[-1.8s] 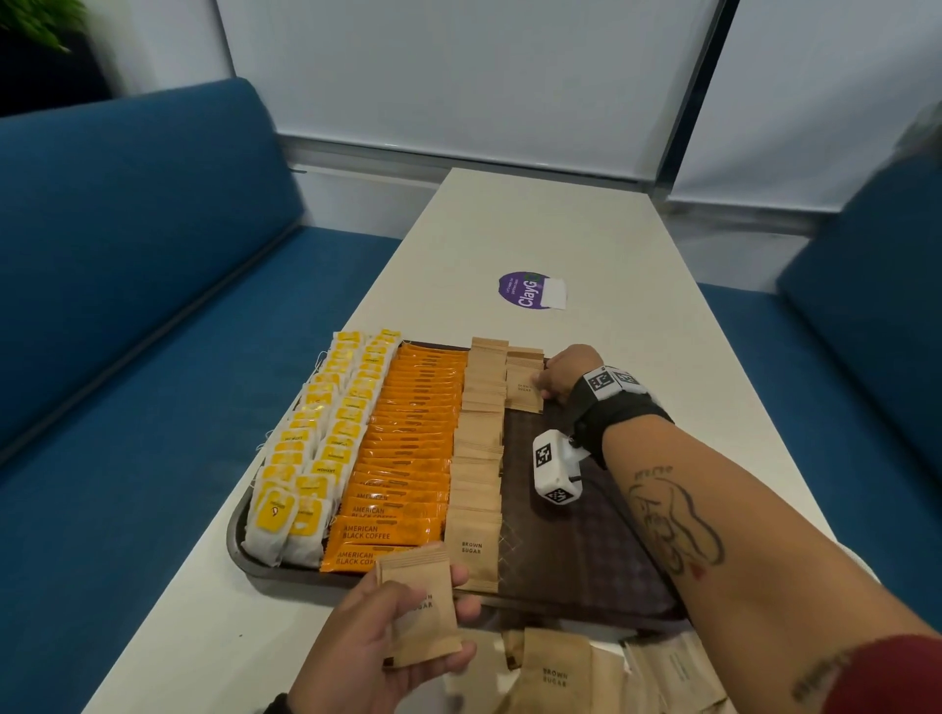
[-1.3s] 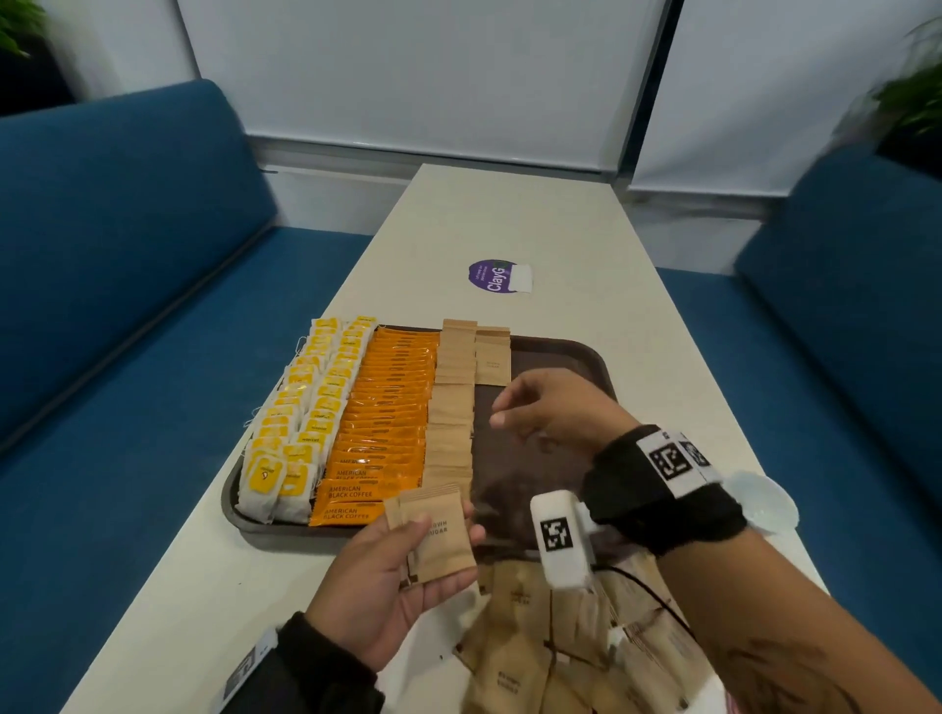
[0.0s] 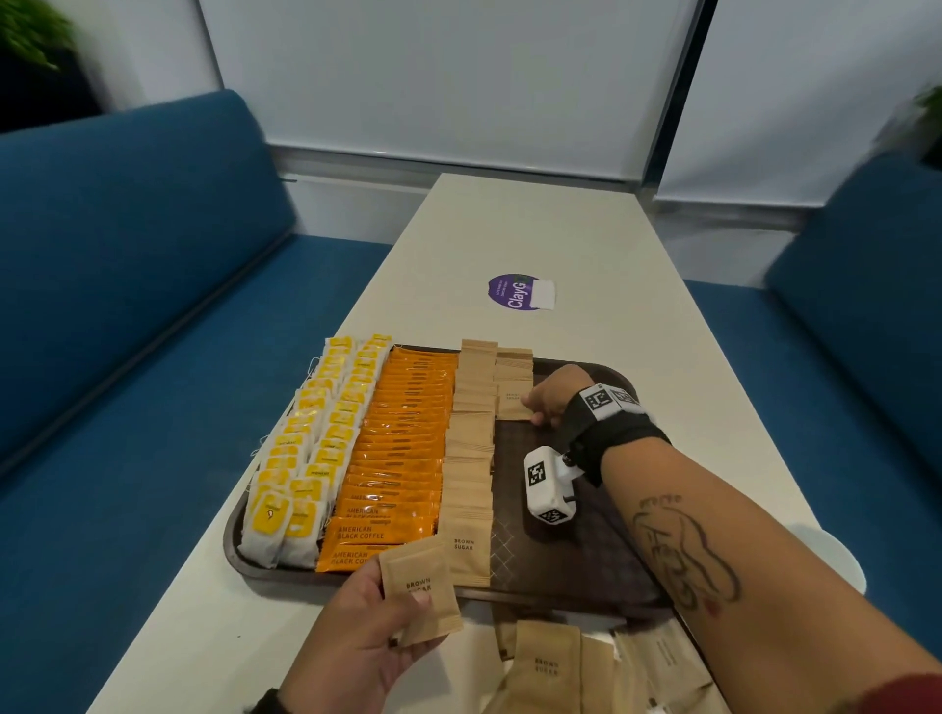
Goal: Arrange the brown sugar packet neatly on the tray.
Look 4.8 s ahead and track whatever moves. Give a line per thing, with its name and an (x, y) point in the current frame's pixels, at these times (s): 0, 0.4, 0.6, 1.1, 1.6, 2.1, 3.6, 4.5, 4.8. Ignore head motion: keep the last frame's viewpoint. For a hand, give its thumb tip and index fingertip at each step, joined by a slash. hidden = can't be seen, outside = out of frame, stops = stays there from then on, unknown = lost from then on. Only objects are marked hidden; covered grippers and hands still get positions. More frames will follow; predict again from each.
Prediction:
brown sugar packet: (419, 590) (433, 592) (445, 588) (494, 571) (529, 405) (514, 403) stops
bunch of brown sugar packets: (581, 670) (581, 670) (581, 670) (581, 670) (581, 670) (581, 670) (581, 670) (579, 703) outside
left hand: (431, 600)/(432, 550) (443, 601)/(444, 554) (454, 589)/(451, 543) (479, 587)/(480, 547) (413, 589)/(423, 564) (412, 591)/(424, 564) (412, 592)/(421, 564) outside/(573, 613) outside/(573, 626)
right hand: (518, 398)/(530, 412) (523, 401)/(524, 410) (523, 410)/(526, 412) (502, 548)/(509, 548) (537, 396)/(537, 400) (512, 410)/(526, 402) (537, 377)/(535, 366) outside/(669, 663) outside/(623, 687)

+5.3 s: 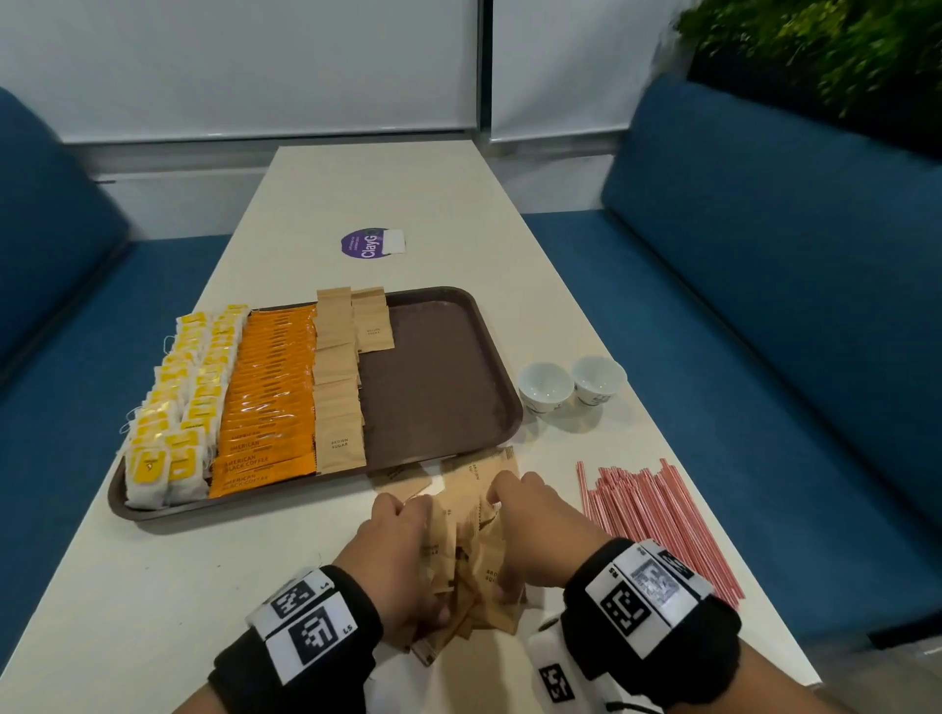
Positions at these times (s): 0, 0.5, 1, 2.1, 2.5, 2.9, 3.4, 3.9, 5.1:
bunch of brown sugar packets: (467, 562) (462, 548) (459, 555) (451, 547) (453, 542) (443, 501) (406, 482) (390, 486) (347, 499)
brown sugar packet: hidden hidden hidden (457, 481) (454, 475) (441, 432) (398, 416) (383, 420) (373, 340)
left hand: (457, 610)/(434, 491) (460, 618)/(436, 480) (441, 625)/(428, 491) (437, 519)/(394, 443) (443, 534)/(412, 454) (414, 522)/(400, 413) (400, 456)/(400, 427) (384, 462)/(387, 434) (332, 468)/(328, 445)
right hand: (501, 592)/(490, 503) (487, 596)/(500, 503) (476, 600)/(498, 508) (467, 529)/(443, 496) (465, 520)/(440, 488) (452, 477)/(425, 447) (402, 445)/(405, 430) (388, 430)/(394, 424) (380, 332)/(396, 342)

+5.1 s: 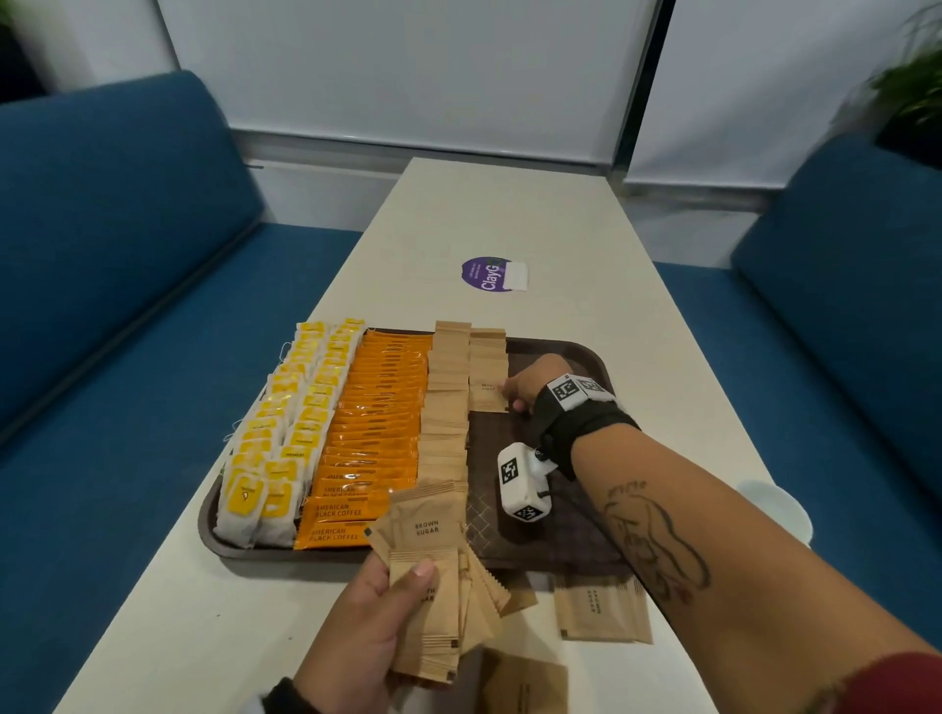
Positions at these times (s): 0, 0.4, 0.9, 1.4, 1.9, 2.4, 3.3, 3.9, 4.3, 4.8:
bunch of brown sugar packets: (439, 592) (455, 600) (452, 611) (446, 603) (450, 608) (473, 626) (449, 603) (443, 602) (458, 603) (463, 592)
brown sugar packet: (427, 527) (449, 527) (481, 472) (496, 396) (489, 399) (497, 412) hidden hidden hidden hidden
brown sugar packet: hidden hidden (433, 531) (425, 526) (431, 530) (463, 533) (490, 403) (490, 403) (490, 403) hidden
brown sugar packet: hidden hidden hidden hidden hidden hidden (457, 517) (453, 518) (490, 520) (520, 421)
left hand: (438, 561)/(438, 531) (452, 562)/(459, 530) (448, 568)/(455, 537) (443, 562)/(446, 534) (447, 565)/(452, 537) (479, 579)/(492, 560) (449, 564)/(465, 544) (441, 569)/(450, 541) (461, 555)/(462, 518) (462, 559)/(467, 538)
right hand: (495, 382)/(511, 399) (468, 482)/(484, 483) (494, 460)/(499, 466) (501, 388)/(509, 404) (500, 389)/(503, 399) (470, 542)/(476, 525) (507, 438)/(504, 429) (479, 514)/(481, 512) (487, 488)/(479, 480) (518, 418)/(524, 418)

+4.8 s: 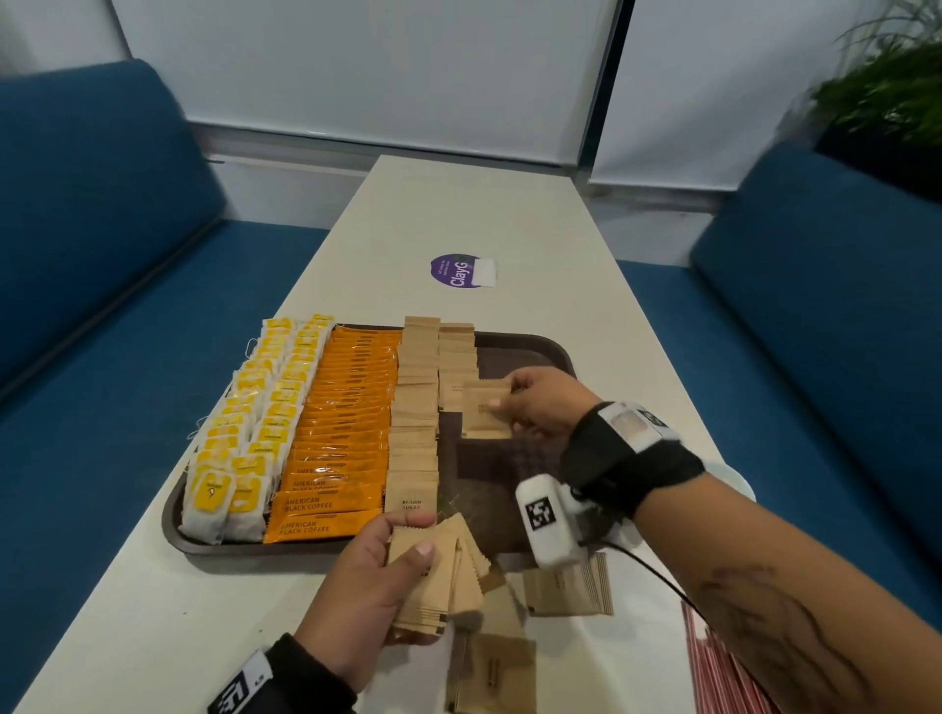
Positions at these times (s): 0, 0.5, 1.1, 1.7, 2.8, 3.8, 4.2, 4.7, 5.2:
bunch of brown sugar packets: (434, 574) (416, 588) (426, 559) (437, 580) (412, 554) (425, 579) (411, 560) (410, 563) (421, 552)
brown sugar packet: (487, 409) (461, 400) (461, 404) (461, 404) hidden hidden hidden hidden hidden
brown sugar packet: hidden hidden hidden (462, 528) (459, 412) (463, 417) hidden hidden hidden
brown sugar packet: hidden hidden hidden hidden (403, 562) (457, 537) (467, 409) (457, 420) (461, 431)
brown sugar packet: hidden hidden hidden hidden hidden hidden (426, 564) (424, 556) (445, 539)
left hand: (433, 543)/(437, 523) (415, 556)/(417, 532) (410, 528)/(425, 501) (422, 552)/(431, 508) (395, 550)/(401, 504) (425, 545)/(423, 510) (412, 564)/(411, 510) (409, 554)/(406, 524) (425, 535)/(419, 515)
right hand: (486, 407)/(491, 407) (454, 397)/(476, 402) (454, 519)/(475, 517) (456, 553)/(459, 551) (462, 419)/(477, 421) (466, 510)/(478, 505) (483, 389)/(487, 397) (457, 402)/(468, 414) (443, 520)/(466, 506)

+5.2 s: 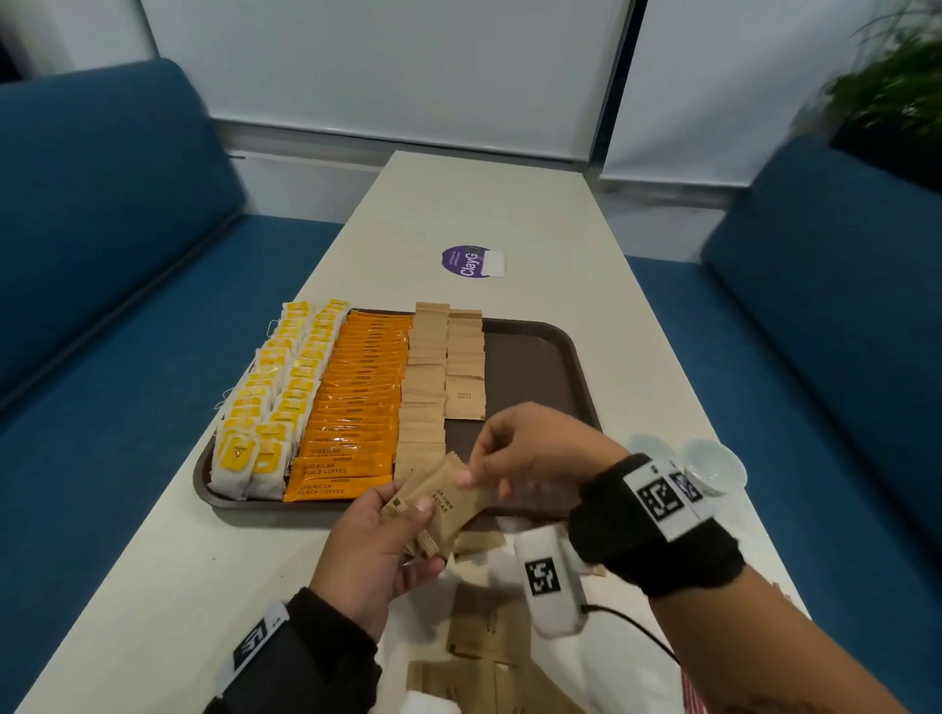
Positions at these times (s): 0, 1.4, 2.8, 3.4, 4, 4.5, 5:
bunch of brown sugar packets: (427, 511) (410, 530) hidden hidden hidden hidden hidden
brown sugar packet: (449, 498) (465, 409) hidden hidden hidden hidden hidden
brown sugar packet: hidden (412, 506) (465, 419) (462, 418) (462, 418) hidden hidden
brown sugar packet: hidden hidden (412, 524) (439, 510) (502, 449) (469, 435) (466, 431)
left hand: (431, 495)/(425, 478) (410, 520)/(408, 503) (403, 518)/(409, 501) (422, 515)/(426, 486) (419, 500)/(410, 465) (414, 505)/(408, 474) (433, 524)/(430, 489)
right hand: (448, 478)/(469, 468) (471, 389)/(475, 382) (470, 405)/(470, 393) (460, 423)/(472, 425) (521, 428)/(513, 430) (488, 413)/(487, 425) (500, 387)/(501, 394)

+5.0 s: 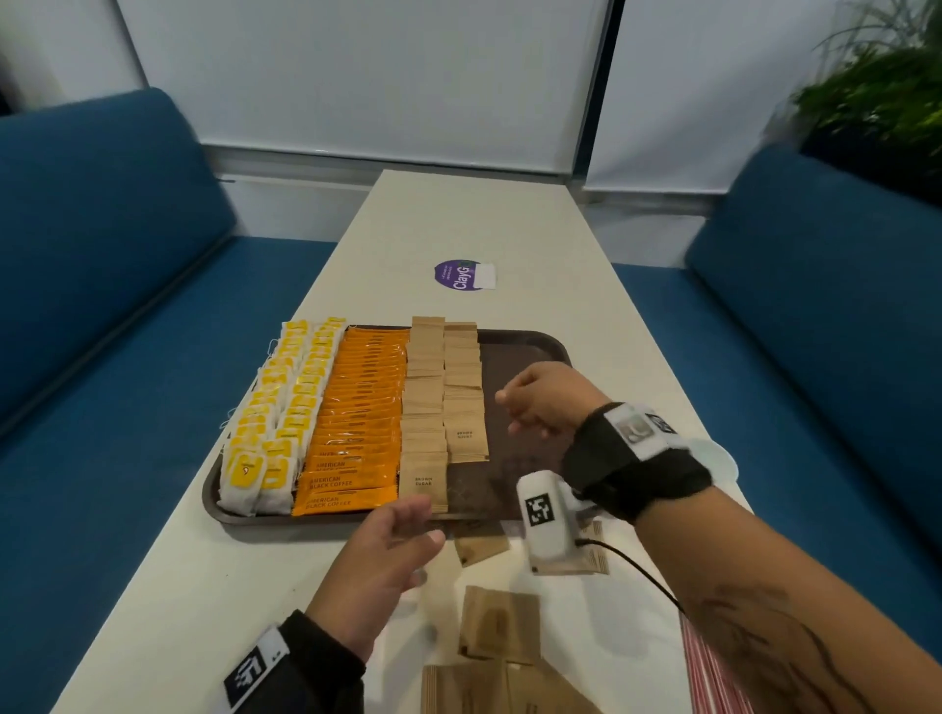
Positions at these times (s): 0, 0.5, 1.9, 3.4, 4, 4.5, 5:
small bunch of brown sugar packets: (499, 652) (513, 675) (525, 662) (503, 553) (412, 525) (393, 545) (396, 551)
brown sugar packet: hidden hidden hidden (567, 700) (526, 686) (506, 681) (524, 677)
left hand: (441, 530)/(436, 496) (494, 702)/(511, 563) (529, 703)/(518, 626) (521, 559)/(517, 528) (421, 501)/(424, 477) (398, 522)/(400, 498) (401, 531)/(401, 508)
right hand: (498, 394)/(500, 401) (545, 584)/(557, 564) (536, 698)/(536, 608) (521, 575)/(513, 480) (546, 696)/(530, 619) (512, 672)/(481, 622) (536, 653)/(504, 613)

